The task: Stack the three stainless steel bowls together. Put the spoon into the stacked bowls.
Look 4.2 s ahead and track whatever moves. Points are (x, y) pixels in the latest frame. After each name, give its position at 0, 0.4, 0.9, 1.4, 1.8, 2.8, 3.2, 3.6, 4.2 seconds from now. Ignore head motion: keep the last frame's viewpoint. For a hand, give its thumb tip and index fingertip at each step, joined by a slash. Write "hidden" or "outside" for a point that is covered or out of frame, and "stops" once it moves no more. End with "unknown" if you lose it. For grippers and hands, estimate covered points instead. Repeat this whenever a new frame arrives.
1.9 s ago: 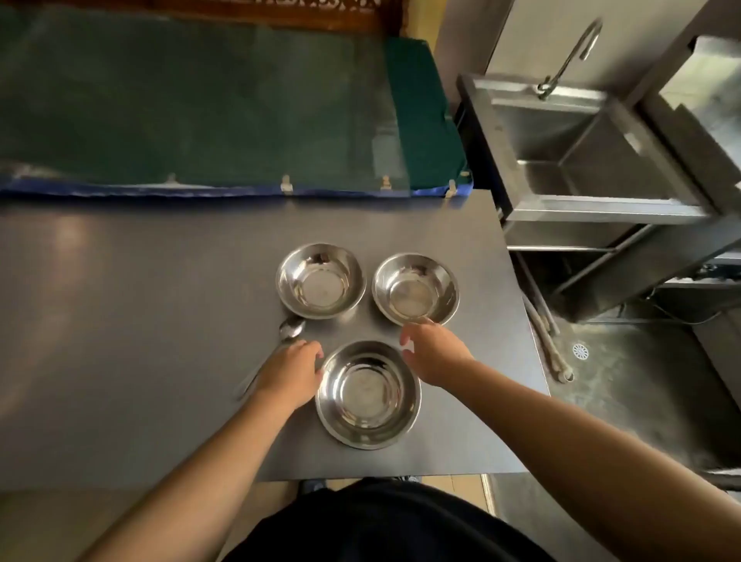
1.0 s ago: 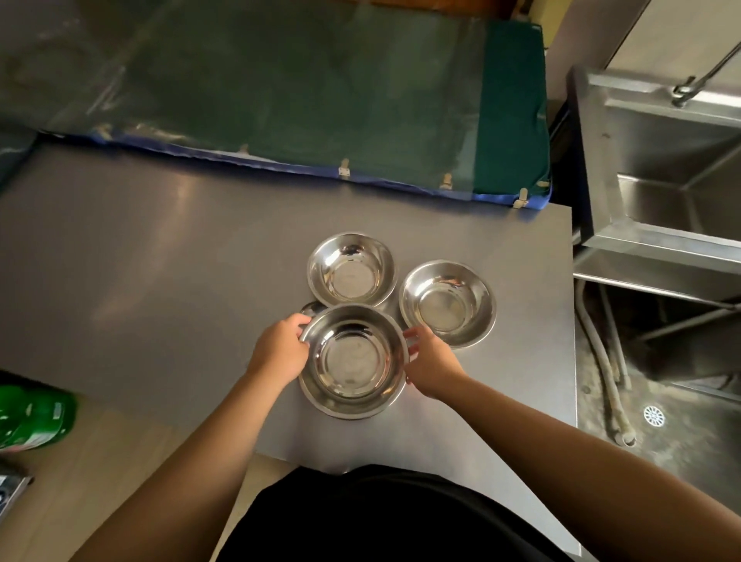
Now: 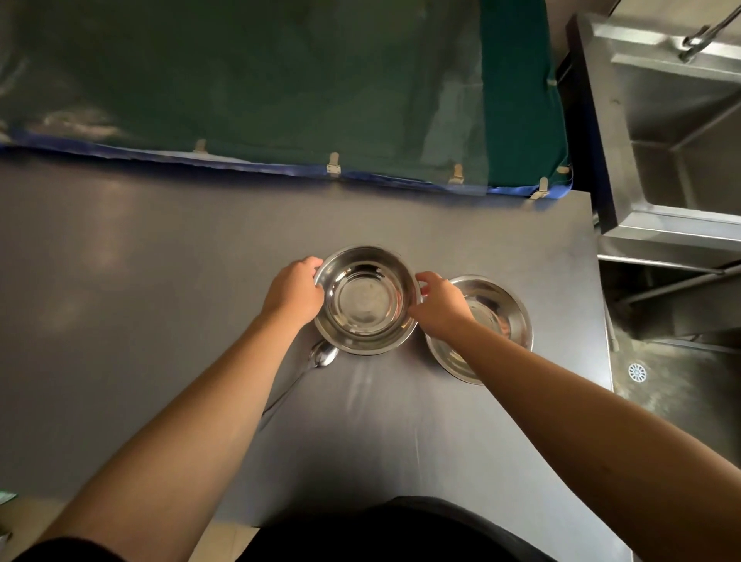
stainless steel bowl: (366, 300) (364, 297) (365, 303) (371, 306) (392, 315) hidden hidden hidden hidden
stainless steel bowl: (484, 324) (484, 324) (484, 324) (477, 331) (511, 329) (438, 335) (433, 325) (430, 326) (424, 341)
left hand: (311, 285)/(321, 265) (311, 283)/(317, 262) (312, 291)/(316, 268) (315, 303)/(324, 280) (338, 322)/(340, 295) (386, 330)/(389, 329) (392, 332)/(381, 314) (354, 355)/(346, 329) (297, 390)/(295, 384)
right hand: (416, 307)/(417, 276) (418, 298)/(414, 288) (466, 300)/(463, 277) (520, 345)/(531, 326) (554, 370)/(555, 351) (485, 355)/(484, 344) (483, 340)/(480, 329) (483, 339)/(483, 322) (469, 364)/(478, 346)

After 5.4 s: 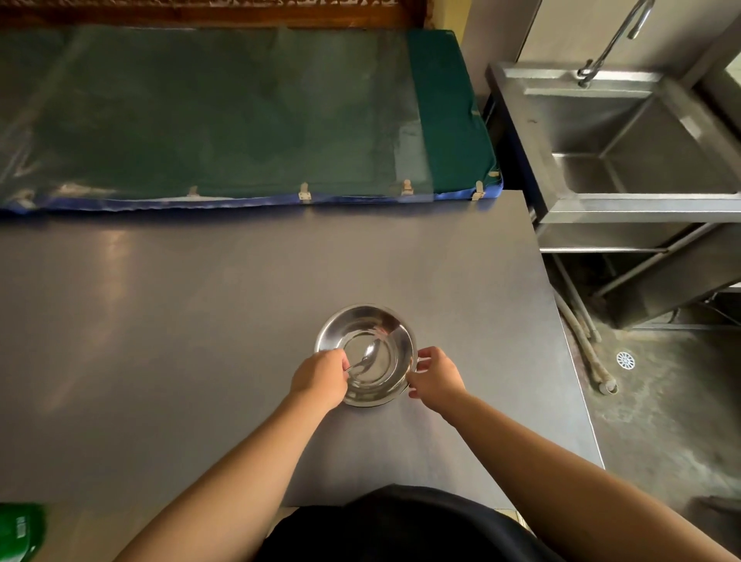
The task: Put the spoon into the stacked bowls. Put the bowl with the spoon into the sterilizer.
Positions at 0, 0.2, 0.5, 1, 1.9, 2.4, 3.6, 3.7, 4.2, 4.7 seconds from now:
stainless steel bowl: (366, 355) (366, 355) (367, 355) (366, 355) (523, 393) outside hidden hidden hidden hidden
metal spoon: (353, 366) (355, 368) (353, 370) (343, 368) (501, 419) outside hidden hidden hidden hidden
left hand: (338, 369)/(345, 368) (340, 368)/(346, 366) (337, 361)/(340, 351) (334, 349)/(322, 329) (487, 349)/(479, 327) outside unknown
right hand: (406, 374)/(415, 358) (406, 374)/(417, 358) (403, 371)/(415, 353) (395, 369)/(413, 344) (595, 442)/(612, 409) outside unknown

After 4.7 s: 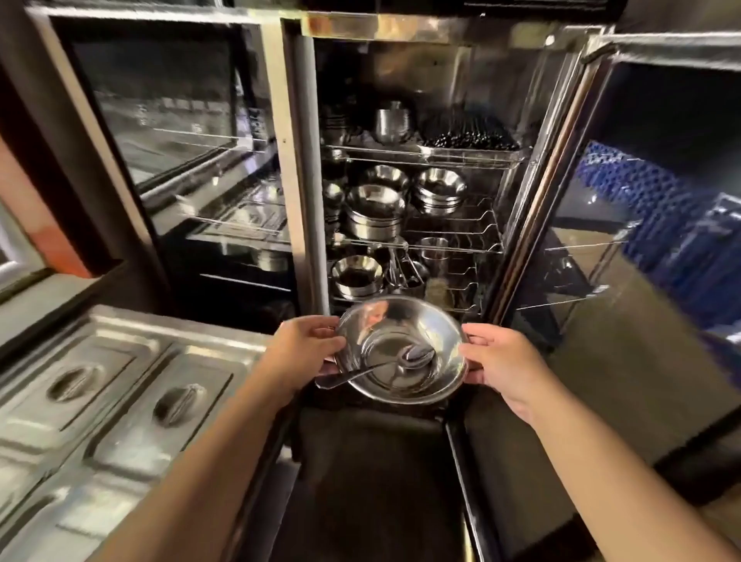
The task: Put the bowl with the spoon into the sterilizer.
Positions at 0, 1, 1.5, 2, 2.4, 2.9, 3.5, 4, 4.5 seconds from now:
stainless steel bowl: (401, 349) (456, 233) (460, 229) stops
metal spoon: (376, 366) (444, 235) (449, 229) (454, 230) (444, 228) (440, 231) (443, 209) (429, 252) (417, 270)
left hand: (342, 344)/(346, 328) (426, 214)/(430, 216) (442, 211)/(433, 220) (448, 213)/(439, 219) (432, 223)/(421, 223) (406, 259)/(402, 242) (408, 270)/(401, 240) stops
right hand: (458, 353)/(449, 340) (487, 226)/(496, 225) (482, 221)/(488, 223) (483, 228)/(494, 223) (464, 234)/(466, 224) (449, 236)/(444, 239) (452, 218)/(449, 217) (438, 254)/(432, 257) (430, 276)/(419, 271)

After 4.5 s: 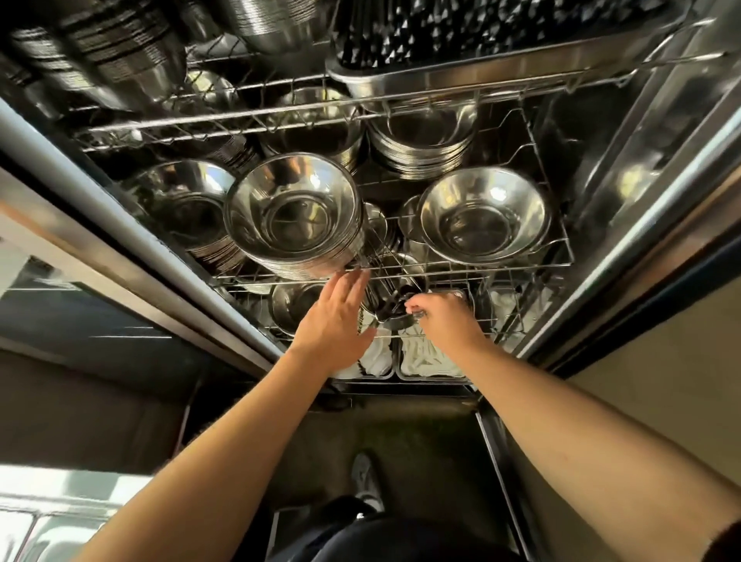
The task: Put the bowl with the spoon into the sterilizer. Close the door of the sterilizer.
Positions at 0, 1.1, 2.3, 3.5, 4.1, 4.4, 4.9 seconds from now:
stainless steel bowl: (483, 216) (483, 216) (456, 220) (427, 226) stops
left hand: (379, 322)/(362, 264) (382, 313)/(365, 266) (444, 261)/(413, 213) (411, 267)/(394, 233) (389, 311)/(372, 276) (396, 365)/(374, 326) outside
right hand: (427, 313)/(406, 303) (411, 320)/(409, 316) (457, 274)/(516, 202) (435, 276)/(480, 217) (465, 270)/(481, 222) (487, 342)/(487, 312) outside

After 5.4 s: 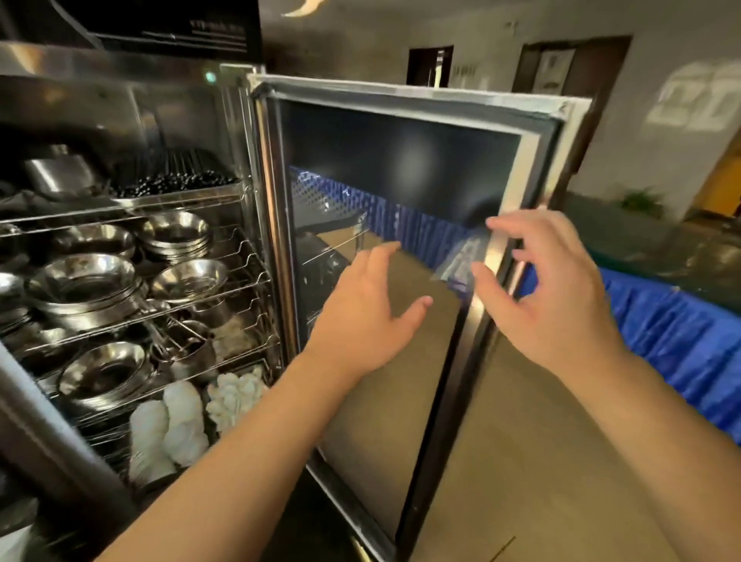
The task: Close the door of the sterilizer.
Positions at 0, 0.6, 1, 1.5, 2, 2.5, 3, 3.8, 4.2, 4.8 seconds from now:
glass sterilizer door with steel frame: (394, 284) (390, 288) (360, 335) (225, 342) (156, 308) (147, 265) (135, 253) (128, 250) (128, 250) (149, 251)
left hand: (429, 300)/(396, 243) (535, 291)/(498, 235) (456, 331)/(416, 293) (175, 384)/(142, 364) outside outside outside outside outside outside
right hand: (481, 268)/(491, 223) (528, 294)/(511, 240) (468, 317)/(478, 259) (234, 439)/(236, 394) outside/(4, 441) outside outside outside outside outside

